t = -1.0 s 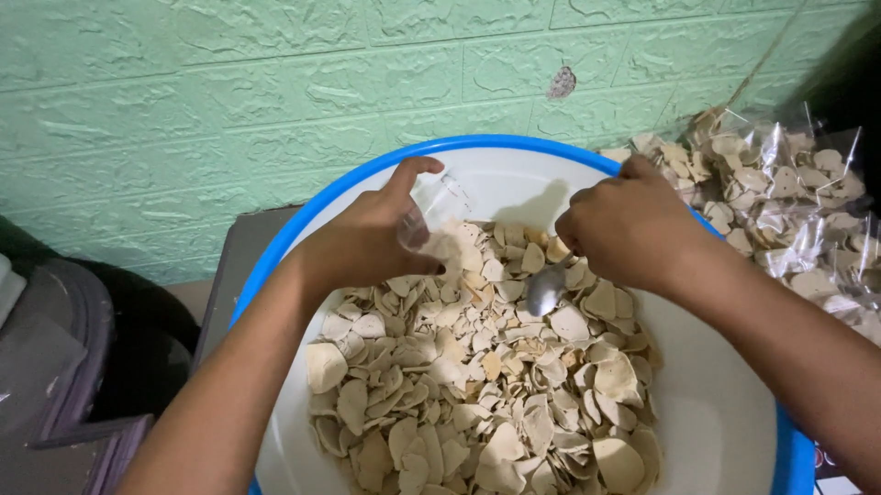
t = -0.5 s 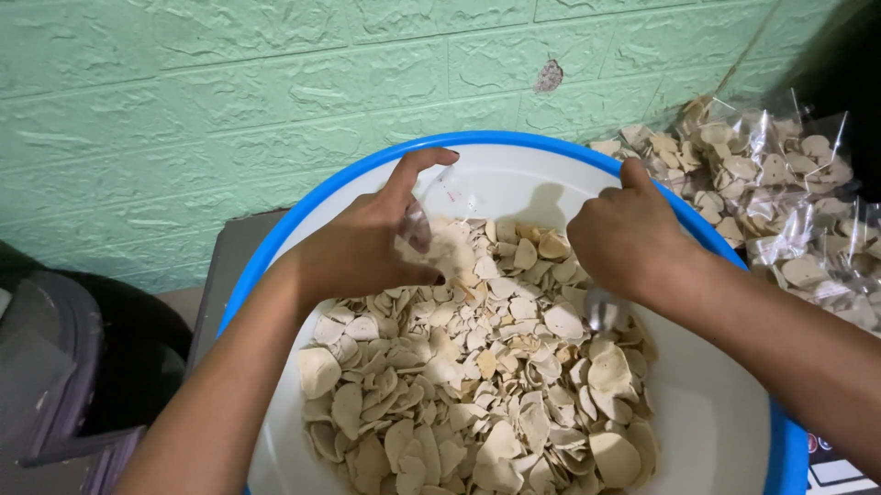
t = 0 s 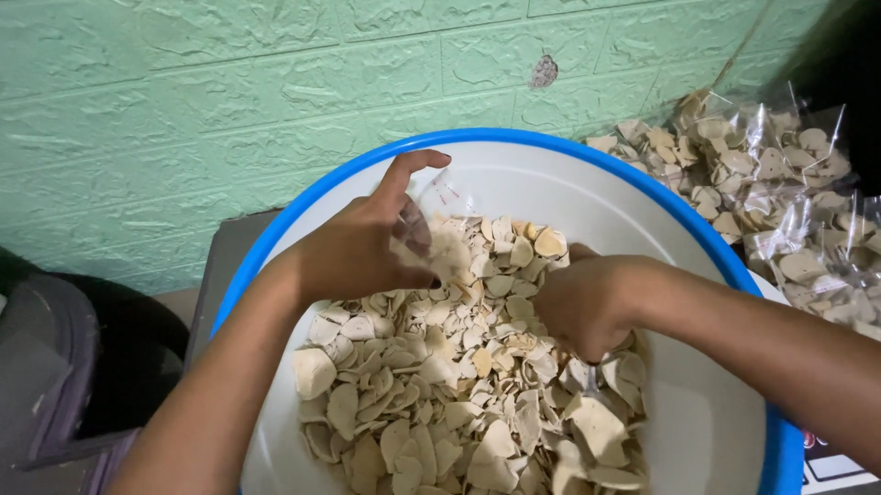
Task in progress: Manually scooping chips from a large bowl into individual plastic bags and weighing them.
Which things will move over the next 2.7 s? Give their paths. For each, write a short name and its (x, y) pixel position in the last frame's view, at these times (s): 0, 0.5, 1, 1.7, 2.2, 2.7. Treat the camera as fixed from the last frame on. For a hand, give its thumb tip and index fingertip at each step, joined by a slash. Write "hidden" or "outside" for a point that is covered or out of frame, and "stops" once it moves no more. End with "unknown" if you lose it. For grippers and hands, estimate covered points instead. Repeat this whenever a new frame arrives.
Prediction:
metal spoon: (588, 374) (547, 293) (503, 246) (537, 278) (547, 334) (529, 364)
small clear plastic bag: (434, 234) (432, 261) (449, 263) (440, 239) (439, 245) (435, 250)
spoonful of beige chips: (596, 426) (523, 340) (462, 273) hidden hidden hidden
left hand: (434, 289)/(449, 171) (413, 313)/(448, 206) (444, 324)/(473, 220) (451, 289)/(457, 190) (464, 269)/(456, 188) (466, 227)/(456, 209)
right hand: (593, 337)/(594, 329) (557, 278)/(558, 292) (524, 242)/(524, 240) (575, 235)/(586, 245) (578, 279)/(592, 293) (538, 322)/(563, 320)

